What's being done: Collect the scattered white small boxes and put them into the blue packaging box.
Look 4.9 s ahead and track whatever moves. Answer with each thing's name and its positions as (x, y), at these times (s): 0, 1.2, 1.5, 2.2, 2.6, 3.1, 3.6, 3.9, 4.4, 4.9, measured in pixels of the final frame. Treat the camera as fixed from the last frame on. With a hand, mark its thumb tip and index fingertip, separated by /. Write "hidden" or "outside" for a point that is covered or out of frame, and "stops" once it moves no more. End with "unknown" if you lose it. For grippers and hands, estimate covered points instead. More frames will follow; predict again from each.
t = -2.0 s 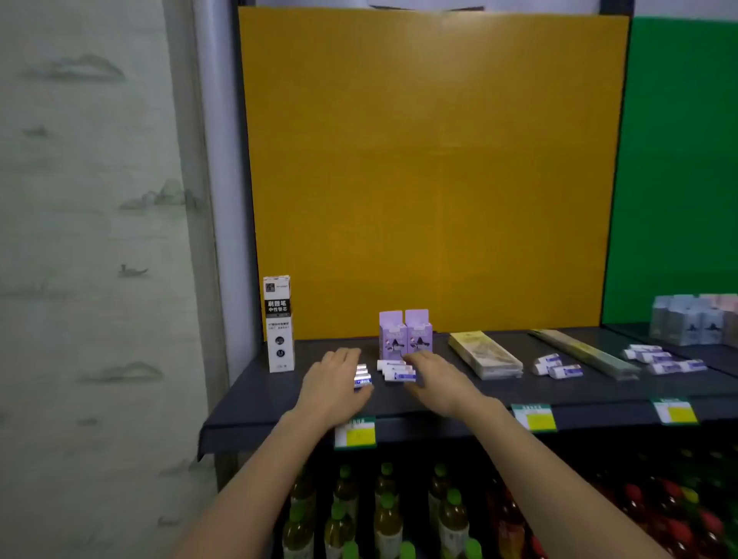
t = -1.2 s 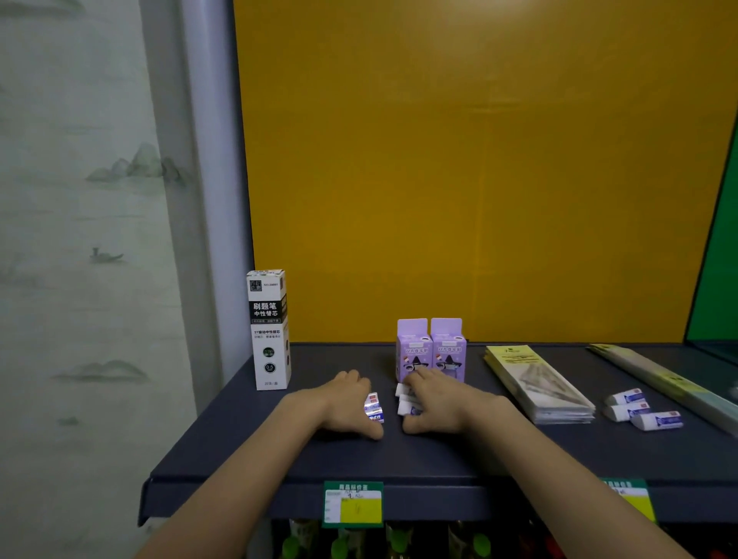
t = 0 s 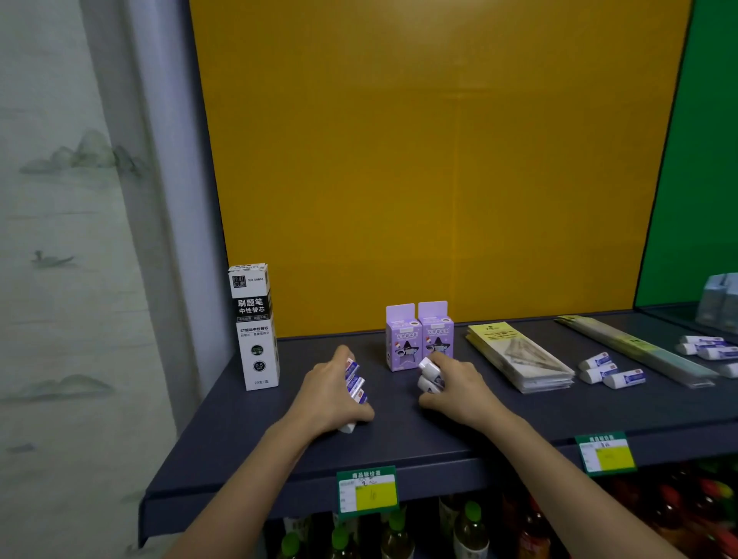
bunch of small white boxes: (353, 390) (728, 445) outside outside outside outside outside outside outside outside
bunch of small white boxes: (430, 376) outside outside outside outside outside outside outside outside outside
left hand: (372, 409)/(353, 370) outside outside outside outside outside outside outside outside outside
right hand: (418, 393)/(428, 375) outside outside outside outside outside outside outside outside outside

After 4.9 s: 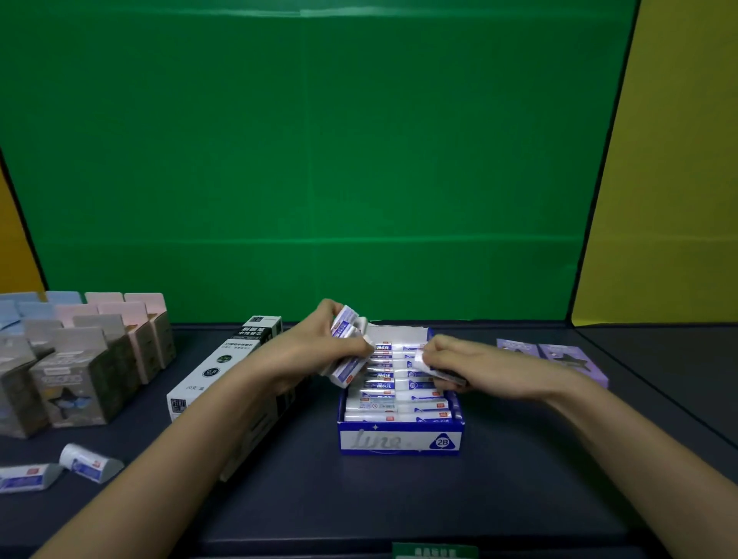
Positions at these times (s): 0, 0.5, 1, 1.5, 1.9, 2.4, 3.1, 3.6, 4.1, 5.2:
bunch of small white boxes: (347, 343) (338, 326) (348, 309) (346, 313) (345, 313) (346, 314) (350, 314) (354, 315) (327, 300) (330, 305)
bunch of small white boxes: (436, 368) (421, 353) (418, 322) (410, 337) (411, 340) (413, 340) (411, 343) hidden hidden hidden
left hand: (375, 344)/(359, 326) (363, 326)/(346, 303) (369, 315)/(355, 290) (366, 320)/(353, 296) (366, 320)/(351, 296) (365, 320)/(350, 296) (372, 324)/(359, 298) (380, 325)/(369, 302) (349, 308)/(338, 297) (349, 320)/(337, 306)
right hand: (417, 355)/(432, 372) (412, 363)/(408, 350) (416, 320)/(422, 328) (404, 331)/(406, 330) (405, 344)/(406, 333) (402, 343)/(403, 334) (381, 305)/(375, 313) (361, 318)/(362, 328) (381, 314)/(385, 325) (371, 338)/(373, 332)

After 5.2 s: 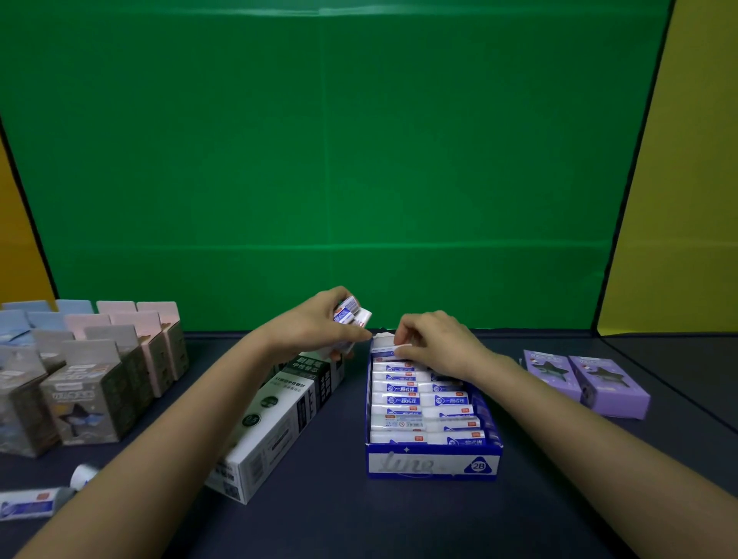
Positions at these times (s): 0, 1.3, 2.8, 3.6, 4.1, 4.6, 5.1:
bunch of small white boxes: (352, 316) (350, 316) (358, 316) (365, 326) (353, 325) (333, 317) (332, 321)
left hand: (372, 332)/(359, 317) (371, 334)/(358, 318) (386, 334)/(375, 323) (377, 356)/(378, 330) (385, 351)/(364, 334) (361, 342)/(341, 324) (360, 346)/(341, 328)
right hand: (392, 350)/(395, 343) (394, 345)/(386, 338) (419, 361)/(410, 343) (374, 340)/(372, 339) (394, 326)/(397, 329) (390, 342)/(398, 334) (375, 370)/(381, 347)

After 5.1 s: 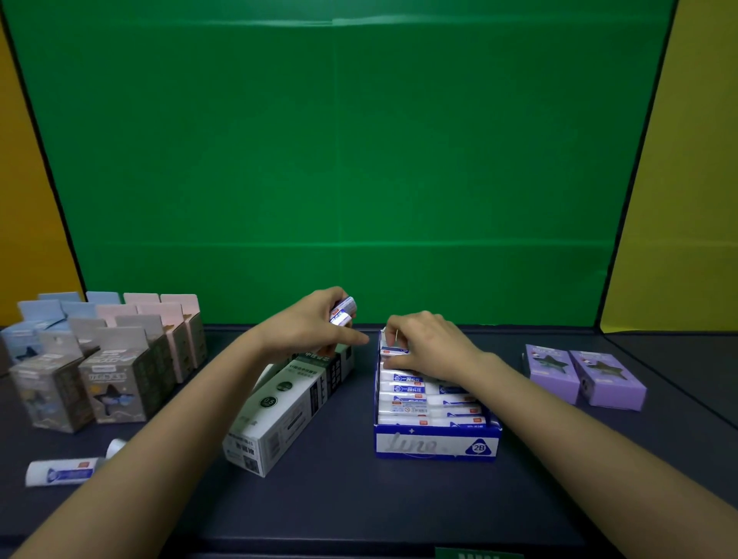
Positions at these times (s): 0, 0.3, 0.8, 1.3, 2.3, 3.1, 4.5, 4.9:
bunch of small white boxes: (343, 312) (342, 311) (347, 317) (361, 324) (367, 320) (378, 328) (409, 357) (412, 364)
left hand: (369, 336)/(351, 319) (369, 335)/(351, 317) (373, 344)/(356, 323) (388, 355)/(371, 330) (383, 333)/(363, 329) (385, 336)/(368, 335) (418, 368)/(410, 352) (409, 361)/(401, 362)
right hand: (382, 360)/(388, 339) (398, 355)/(389, 339) (399, 362)/(393, 345) (372, 321)/(378, 341) (450, 338)/(452, 337) (445, 360)/(448, 354) (442, 358)/(438, 345) (445, 357)/(441, 345)

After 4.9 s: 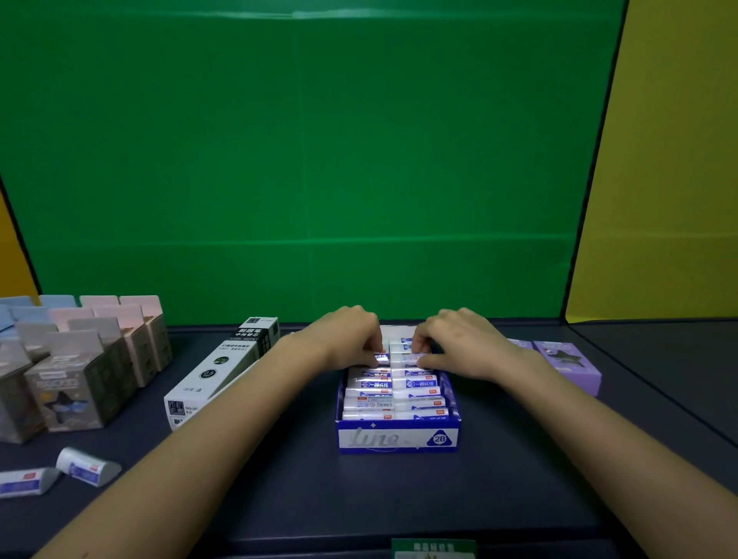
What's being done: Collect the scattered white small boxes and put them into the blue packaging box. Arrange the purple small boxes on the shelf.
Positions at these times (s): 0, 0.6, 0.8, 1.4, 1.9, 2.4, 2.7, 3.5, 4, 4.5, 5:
purple small box: (521, 348) (521, 348) (521, 348) (540, 366) (539, 316) (45, 459) outside outside outside outside outside
purple small box: (568, 365) (568, 365) (568, 365) (589, 375) (576, 335) (302, 393) (37, 441) outside outside outside outside
left hand: (377, 356)/(369, 357) (408, 331)/(399, 328) (472, 325)/(459, 319) (544, 362)/(498, 355) (551, 332)/(499, 306) (96, 417)/(101, 394) outside outside outside outside outside
right hand: (411, 351)/(408, 340) (450, 322)/(443, 321) (547, 302)/(543, 296) (556, 361)/(579, 355) (548, 320)/(540, 296) (290, 373)/(296, 338) (17, 417)/(71, 364) outside outside outside outside

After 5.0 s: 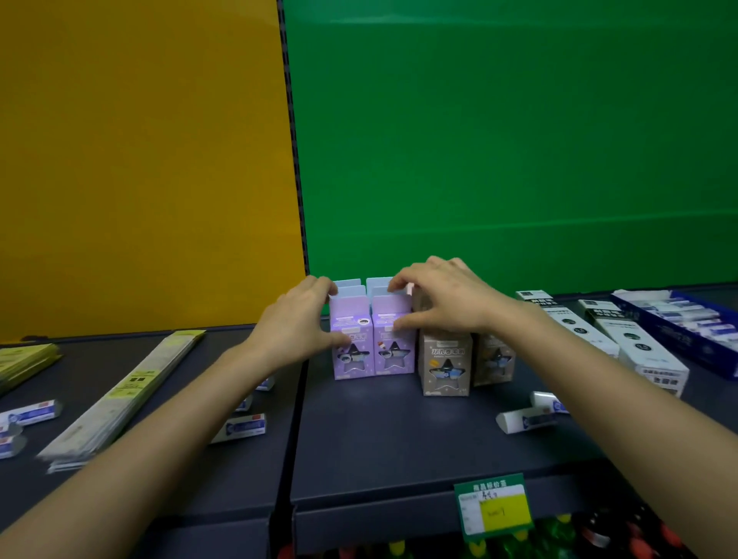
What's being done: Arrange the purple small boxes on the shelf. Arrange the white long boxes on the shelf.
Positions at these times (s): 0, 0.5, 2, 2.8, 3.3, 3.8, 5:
purple small box: (352, 339) (345, 325) stops
small white box with blue label: (527, 420) (527, 420) (726, 310) (676, 321) (673, 325) hidden hidden
small white box with blue label: (549, 402) (549, 402) outside (710, 316) (703, 321) hidden hidden
long white box with black band: (567, 324) (567, 324) (567, 324) (567, 324) (567, 324) (566, 329) (606, 307)
long white box with black band: (634, 347) (634, 347) (634, 347) (634, 347) (634, 347) (634, 347) (691, 337)
left hand: (354, 333)/(337, 289) (556, 386)/(544, 367) outside/(736, 306) (703, 318)/(677, 311) (696, 316)/(675, 312) (606, 301)/(565, 288) (636, 315)/(590, 279)
right hand: (391, 319)/(388, 283) (572, 374)/(548, 359) outside (727, 323)/(707, 310) (720, 320)/(712, 316) (693, 288)/(673, 294) (668, 300)/(658, 292)

